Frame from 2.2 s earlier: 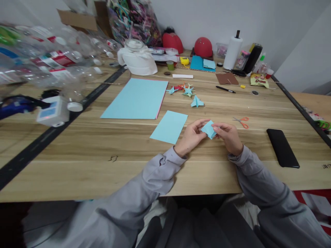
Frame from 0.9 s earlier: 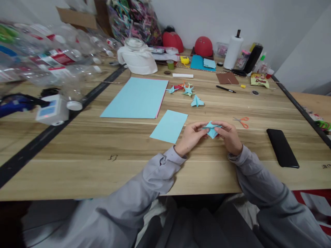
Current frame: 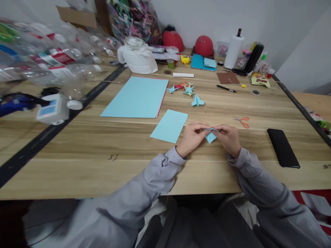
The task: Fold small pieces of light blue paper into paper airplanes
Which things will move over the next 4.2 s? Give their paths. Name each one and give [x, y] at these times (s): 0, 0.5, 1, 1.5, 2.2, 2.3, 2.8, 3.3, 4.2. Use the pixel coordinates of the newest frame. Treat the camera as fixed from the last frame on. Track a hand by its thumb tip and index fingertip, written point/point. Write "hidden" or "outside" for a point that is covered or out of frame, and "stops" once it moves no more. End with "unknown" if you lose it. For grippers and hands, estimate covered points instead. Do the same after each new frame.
left hand: [213, 130]/[212, 129] [213, 130]/[212, 129] [214, 132]/[215, 132] [213, 132]/[212, 128] [210, 123]/[209, 127] [211, 124]/[209, 129] [214, 127]/[212, 131] [215, 132]/[212, 129] [212, 127]/[211, 127]
right hand: [210, 131]/[211, 130] [209, 132]/[210, 133] [206, 135]/[210, 139] [207, 134]/[211, 136] [210, 129]/[213, 131] [211, 128]/[213, 130] stops

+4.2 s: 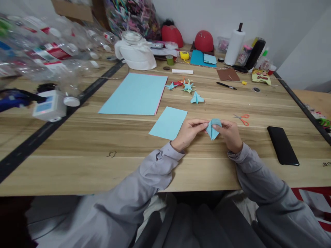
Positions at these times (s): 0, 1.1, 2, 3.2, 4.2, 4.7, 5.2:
small folded light blue paper: [214, 130] [213, 133] [211, 138] [211, 136] [209, 137] [212, 135] [210, 140]
left hand: [211, 125]/[211, 124] [214, 130]/[214, 125] [216, 133]/[215, 132] [215, 130]/[216, 126] [212, 124]/[211, 129] [214, 128]/[210, 132] [215, 130]/[213, 131]
right hand: [212, 126]/[211, 126] [209, 130]/[211, 126] [206, 135]/[207, 132] [206, 133]/[207, 133] [204, 137]/[208, 136] [206, 134]/[209, 133] [204, 138]/[207, 137]

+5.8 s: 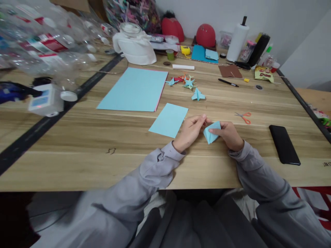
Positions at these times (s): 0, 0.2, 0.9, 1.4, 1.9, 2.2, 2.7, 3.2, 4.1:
small folded light blue paper: [212, 132] [215, 130] [211, 121] [211, 122] [209, 123] [210, 126] [209, 128] [211, 128] [214, 135]
left hand: [209, 114]/[211, 124] [214, 121]/[212, 125] [208, 118]/[205, 117] [211, 119]/[205, 118] [212, 120]/[206, 121] [213, 121]/[208, 122] [214, 123]/[210, 124] [214, 122]/[210, 124] [211, 128]/[213, 126]
right hand: [207, 132]/[209, 131] [210, 127]/[211, 127] [216, 120]/[214, 124] [216, 120]/[212, 125] [212, 123]/[210, 128] [210, 125]/[210, 129] [210, 126]/[211, 128] [214, 123]/[212, 126] [212, 132]/[215, 132]

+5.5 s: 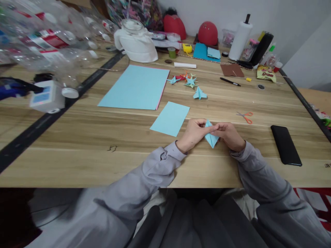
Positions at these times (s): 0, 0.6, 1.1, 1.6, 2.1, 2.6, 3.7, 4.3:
small folded light blue paper: [211, 134] [211, 134] [212, 133] [211, 136] [214, 129] [211, 134] [215, 127] [215, 123]
left hand: [221, 127]/[212, 131] [214, 119]/[211, 125] [210, 111]/[210, 123] [218, 120]/[205, 132] [219, 128]/[214, 125] [215, 120]/[207, 130] [218, 136]/[215, 129] [219, 131]/[215, 123]
right hand: [209, 133]/[213, 133] [209, 131]/[214, 133] [209, 131]/[214, 134] [208, 134]/[214, 134] [213, 127]/[218, 131] [209, 132]/[214, 134] [213, 122]/[217, 127] [217, 122]/[216, 116]

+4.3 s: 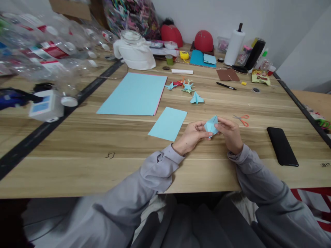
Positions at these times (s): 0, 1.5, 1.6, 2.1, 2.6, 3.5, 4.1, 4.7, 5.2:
left hand: [216, 135]/[211, 127] [216, 133]/[209, 126] [216, 133]/[209, 126] [216, 138]/[210, 125] [217, 135]/[208, 125] [216, 134]/[208, 127] [214, 131]/[207, 128] [212, 134]/[213, 133] [210, 125]/[205, 125]
right hand: [214, 126]/[213, 120] [212, 124]/[215, 132] [212, 124]/[215, 133] [207, 130]/[212, 133] [214, 120]/[216, 133] [210, 126]/[213, 132] [217, 118]/[213, 131] [212, 125]/[216, 121] [209, 128]/[211, 121]

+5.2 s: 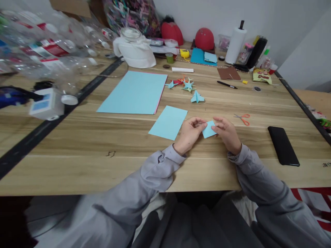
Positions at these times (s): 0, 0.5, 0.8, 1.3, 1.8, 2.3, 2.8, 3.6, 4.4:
small folded light blue paper: [209, 130] [210, 129] [210, 132] [215, 128] [214, 127] [211, 124] [211, 123] [211, 128] [212, 132]
left hand: [211, 124]/[206, 124] [213, 127]/[210, 125] [212, 126]/[209, 125] [216, 135]/[214, 124] [216, 130]/[211, 126] [212, 126]/[207, 124] [211, 125]/[206, 124] [212, 129]/[210, 125] [209, 128]/[211, 127]
right hand: [210, 127]/[211, 120] [211, 127]/[210, 123] [211, 127]/[210, 124] [215, 124]/[215, 120] [214, 124]/[211, 121] [210, 128]/[208, 118] [209, 132]/[209, 116] [211, 125]/[214, 124] [207, 130]/[212, 128]

